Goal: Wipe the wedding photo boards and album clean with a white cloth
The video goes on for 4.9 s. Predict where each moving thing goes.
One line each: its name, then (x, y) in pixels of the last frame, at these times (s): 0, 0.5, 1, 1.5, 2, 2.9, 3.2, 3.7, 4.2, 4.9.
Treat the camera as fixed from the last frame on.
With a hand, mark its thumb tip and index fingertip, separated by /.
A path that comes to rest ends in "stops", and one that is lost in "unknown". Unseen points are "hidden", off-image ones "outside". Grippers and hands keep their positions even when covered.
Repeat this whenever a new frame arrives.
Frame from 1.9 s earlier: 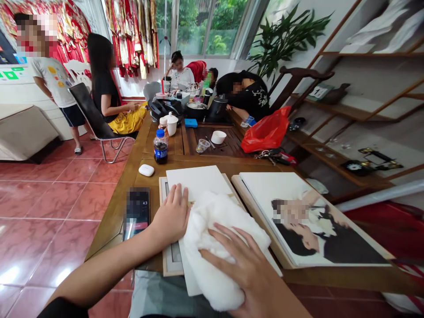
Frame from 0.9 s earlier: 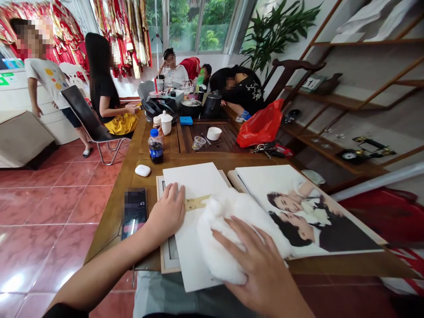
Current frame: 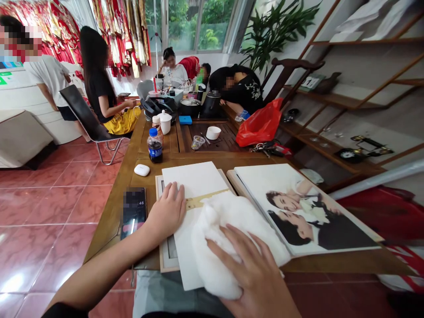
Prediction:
white cloth: (233, 240) (225, 250) (246, 244) (217, 239) (242, 228) (242, 216) (222, 217) (238, 207) (220, 203) (213, 195)
right hand: (218, 279)/(207, 243) (205, 292)/(195, 252) (226, 278)/(215, 245) (198, 281)/(188, 241) (223, 258)/(214, 226) (226, 235)/(219, 209) (202, 246)/(196, 217) (222, 224)/(215, 200) (208, 227)/(199, 203) (205, 220)/(194, 197)

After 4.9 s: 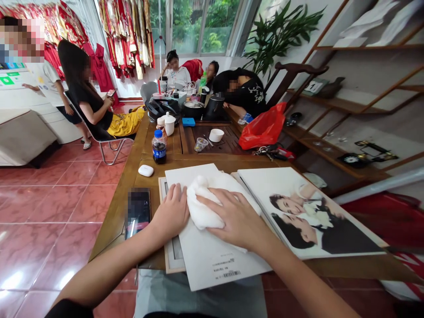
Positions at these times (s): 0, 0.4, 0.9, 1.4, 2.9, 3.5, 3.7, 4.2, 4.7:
white cloth: (217, 197) (225, 195) (217, 187) (212, 183) (205, 177) (213, 180) (213, 180) (219, 195) (217, 216)
right hand: (209, 221)/(198, 198) (218, 206)/(211, 188) (212, 201)/(204, 183) (203, 199)/(195, 180) (194, 186)/(190, 170) (206, 199)/(197, 180) (212, 199)/(202, 181) (215, 219)/(206, 198) (209, 252)/(197, 220)

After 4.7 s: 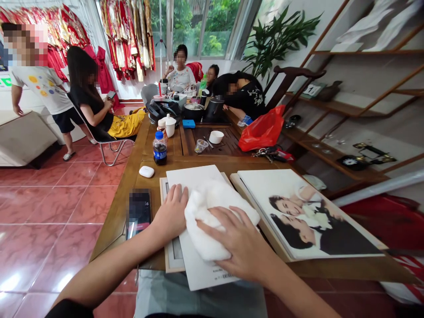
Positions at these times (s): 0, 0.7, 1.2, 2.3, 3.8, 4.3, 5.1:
white cloth: (217, 216) (219, 234) (248, 228) (222, 255) (222, 244) (242, 237) (248, 232)
left hand: (189, 207)/(189, 191) (189, 204)/(190, 192) (190, 203)/(188, 190) (190, 203)/(188, 189) (188, 202)/(180, 186) stops
right hand: (209, 253)/(197, 221) (212, 273)/(197, 237) (234, 259)/(227, 230) (211, 304)/(198, 260) (205, 282)/(195, 245) (220, 264)/(213, 233) (224, 256)/(218, 225)

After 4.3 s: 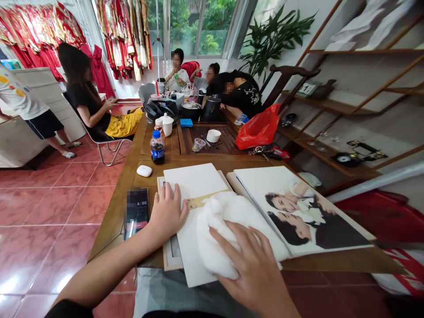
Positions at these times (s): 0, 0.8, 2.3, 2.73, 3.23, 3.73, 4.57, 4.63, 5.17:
white cloth: (237, 233) (238, 228) (224, 234) (266, 223) (332, 185) (330, 209) (319, 215) stops
dark bride photo board with white back: (212, 222) (212, 222) (212, 222) (217, 220) (219, 216) (237, 247) (404, 197) (394, 155) (214, 217)
left hand: (185, 202)/(177, 186) (184, 200)/(177, 185) (179, 211)/(199, 207) (186, 211)/(208, 212) (182, 212)/(204, 209) (185, 243)/(218, 248) (334, 213)/(293, 160) (319, 200)/(269, 163) (192, 209)/(170, 213)
right hand: (217, 260)/(209, 230) (221, 252)/(214, 223) (227, 277)/(221, 237) (290, 255)/(303, 220) (323, 209)/(334, 186) (290, 229)/(286, 220) (287, 215)/(301, 180) (297, 209)/(298, 176) (223, 196)/(220, 188)

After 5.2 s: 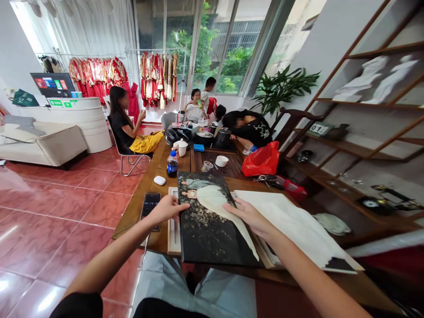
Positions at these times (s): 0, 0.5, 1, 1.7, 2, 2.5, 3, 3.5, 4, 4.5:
left hand: (195, 205)/(179, 209) (193, 210)/(178, 215) (188, 212)/(179, 211) (191, 211)/(182, 215) (186, 208)/(180, 209) (188, 216)/(181, 207) (194, 264)/(185, 213) (188, 258)/(185, 216) (188, 239)/(190, 219) (212, 217)/(213, 208)
right hand: (222, 204)/(221, 199) (217, 208)/(216, 205) (218, 208)/(219, 204) (222, 211)/(223, 206) (221, 211)/(223, 206) (233, 223)/(233, 210) (230, 244)/(230, 227) (225, 241)/(222, 229) (224, 247)/(219, 230) (222, 253)/(219, 229)

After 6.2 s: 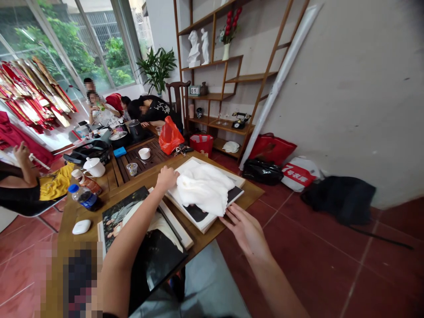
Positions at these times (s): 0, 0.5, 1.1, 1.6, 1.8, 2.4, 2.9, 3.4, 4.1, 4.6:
white cloth: (204, 186) (204, 186) (208, 194) (216, 192) (220, 191) (188, 222) (158, 242) (159, 249) (157, 249) (156, 247)
white couple portrait photo board: (201, 190) (205, 197) (207, 201) (212, 199) (215, 197) (184, 232) (153, 253) (154, 256) (150, 255) (150, 251)
left hand: (180, 176)/(176, 171) (179, 176)/(177, 178) (180, 174)/(178, 176) (186, 166)/(183, 170) (186, 161)/(183, 166) (144, 176)/(142, 187) (126, 205)/(128, 217) (127, 210)/(131, 216) (121, 225)/(127, 215) (121, 230)/(127, 221)
right hand: (232, 207)/(231, 205) (230, 213)/(231, 211) (219, 214)/(224, 208) (231, 213)/(234, 207) (235, 215)/(237, 205) (204, 256)/(210, 218) (161, 284)/(176, 244) (161, 294)/(177, 257) (166, 306)/(176, 303) unknown

